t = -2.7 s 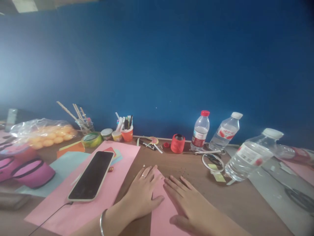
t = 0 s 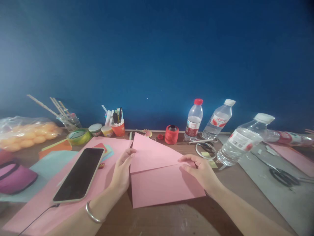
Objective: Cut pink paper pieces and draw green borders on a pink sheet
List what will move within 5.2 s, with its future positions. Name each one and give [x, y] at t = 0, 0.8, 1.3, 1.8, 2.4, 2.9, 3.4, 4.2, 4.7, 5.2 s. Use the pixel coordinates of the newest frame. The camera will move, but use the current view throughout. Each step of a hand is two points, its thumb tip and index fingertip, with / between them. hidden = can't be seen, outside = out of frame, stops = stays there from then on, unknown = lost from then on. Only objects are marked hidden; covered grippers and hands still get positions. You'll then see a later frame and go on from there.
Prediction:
folded pink paper sheet: [159, 174] [163, 161] [203, 214] [201, 227] [179, 186] [171, 185] [170, 199] [173, 177] [171, 170] [174, 170]
left hand: [134, 155]/[135, 153] [141, 159]/[142, 157] [176, 212]/[176, 167] [180, 192]/[179, 172] [166, 185]/[168, 191] [154, 226]/[159, 229] [119, 194]/[128, 192] [148, 189]/[153, 182] [147, 179]/[148, 170] [143, 192]/[147, 191]
right hand: [182, 164]/[180, 162] [189, 157]/[187, 153] [205, 158]/[204, 145] [164, 149]/[159, 123] [167, 187]/[160, 177] [163, 204]/[157, 181] [169, 205]/[161, 196] [187, 208]/[182, 192] [167, 188]/[154, 180] [163, 197]/[155, 179]

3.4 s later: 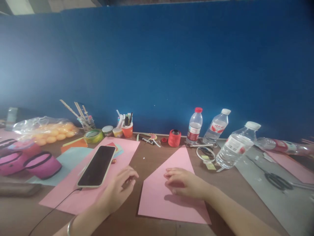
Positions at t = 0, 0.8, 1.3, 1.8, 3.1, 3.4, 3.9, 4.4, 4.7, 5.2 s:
folded pink paper sheet: [173, 190] [175, 172] [174, 166] [177, 167] stops
left hand: [131, 181]/[138, 181] [154, 181]/[158, 177] [153, 174]/[154, 167] [150, 184]/[153, 183] [145, 182]/[153, 187] [146, 183]/[151, 188] [147, 188]/[154, 187] [147, 185]/[155, 185] [148, 185]/[154, 186] [150, 188]/[156, 186]
right hand: [172, 194]/[165, 187] [187, 195]/[183, 184] [170, 181]/[160, 173] [167, 189]/[159, 175] [166, 188]/[159, 182] stops

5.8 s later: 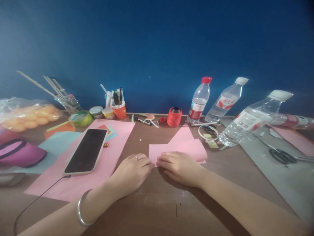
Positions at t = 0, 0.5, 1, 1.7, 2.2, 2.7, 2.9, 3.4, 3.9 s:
folded pink paper sheet: [178, 149] [178, 147] [173, 170] [196, 198] [194, 188] [198, 185] [198, 186] [196, 187] [206, 193]
left hand: [146, 169]/[155, 167] [152, 168]/[156, 163] [148, 164]/[152, 167] [160, 155]/[176, 139] [167, 150]/[176, 151] [166, 149]/[173, 152] [164, 148]/[170, 153] [159, 149]/[169, 153] [158, 146]/[169, 154]
right hand: [165, 170]/[159, 166] [167, 163]/[164, 162] [183, 172]/[174, 159] [190, 164]/[187, 164] [187, 155]/[185, 163] [191, 150]/[190, 169] [194, 149]/[192, 170] [194, 152]/[203, 177] [193, 150]/[203, 171]

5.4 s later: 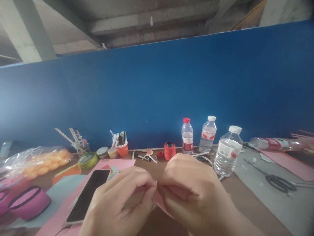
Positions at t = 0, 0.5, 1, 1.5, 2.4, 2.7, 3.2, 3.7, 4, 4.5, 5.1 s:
folded pink paper sheet: [161, 200] [160, 193] [163, 167] [169, 190] [171, 191] [171, 191] [171, 190] [167, 190] [167, 191] [167, 191] [168, 193]
left hand: [148, 185]/[150, 196] [141, 177]/[145, 187] [134, 188]/[144, 192] [144, 211]/[152, 212] [140, 227]/[156, 216] [141, 233]/[159, 213] [145, 226]/[159, 210] [145, 225]/[158, 208] [149, 229]/[162, 211] [148, 228]/[161, 209] [144, 218]/[165, 215]
right hand: [164, 183]/[169, 203] [173, 178]/[169, 193] [174, 173]/[169, 182] [176, 209]/[168, 208] [179, 213]/[170, 210] [178, 212]/[170, 210] [178, 213]/[172, 212] [180, 213]/[170, 209] [180, 214]/[170, 210] [179, 216]/[171, 212] [180, 215]/[174, 216]

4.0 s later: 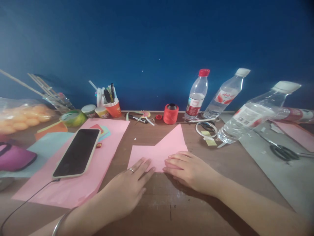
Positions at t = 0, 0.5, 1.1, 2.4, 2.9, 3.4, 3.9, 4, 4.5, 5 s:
folded pink paper sheet: [161, 153] [162, 154] [163, 156] [162, 158] stops
left hand: [141, 184]/[155, 170] [140, 184]/[154, 169] [136, 175]/[157, 173] [152, 201]/[168, 179] [149, 204]/[164, 173] [148, 181]/[151, 152] [148, 176]/[153, 153] [148, 176]/[153, 154] [148, 177]/[162, 166] [150, 196]/[165, 174]
right hand: [174, 174]/[163, 170] [173, 176]/[165, 172] [175, 176]/[168, 176] [177, 174]/[170, 175] [175, 169]/[168, 165] [177, 163]/[177, 136] [181, 169]/[176, 141] [181, 168]/[176, 142] [181, 168]/[175, 146] [181, 168]/[175, 149]

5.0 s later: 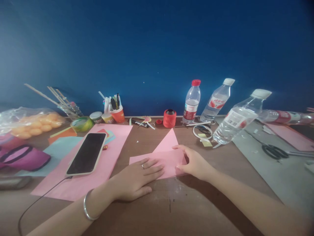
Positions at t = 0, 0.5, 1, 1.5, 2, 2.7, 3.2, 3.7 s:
left hand: [151, 191]/[165, 171] [152, 192]/[167, 175] [151, 189]/[172, 177] [159, 184]/[177, 176] [163, 180]/[183, 173] [178, 183]/[190, 173] [173, 182]/[188, 172] [132, 192]/[149, 179]
right hand: [179, 166]/[173, 149] [180, 166]/[173, 151] [180, 166]/[172, 153] [180, 155]/[177, 146] [184, 147]/[182, 140] [184, 146]/[182, 141] [178, 156]/[171, 147] [178, 156]/[170, 148]

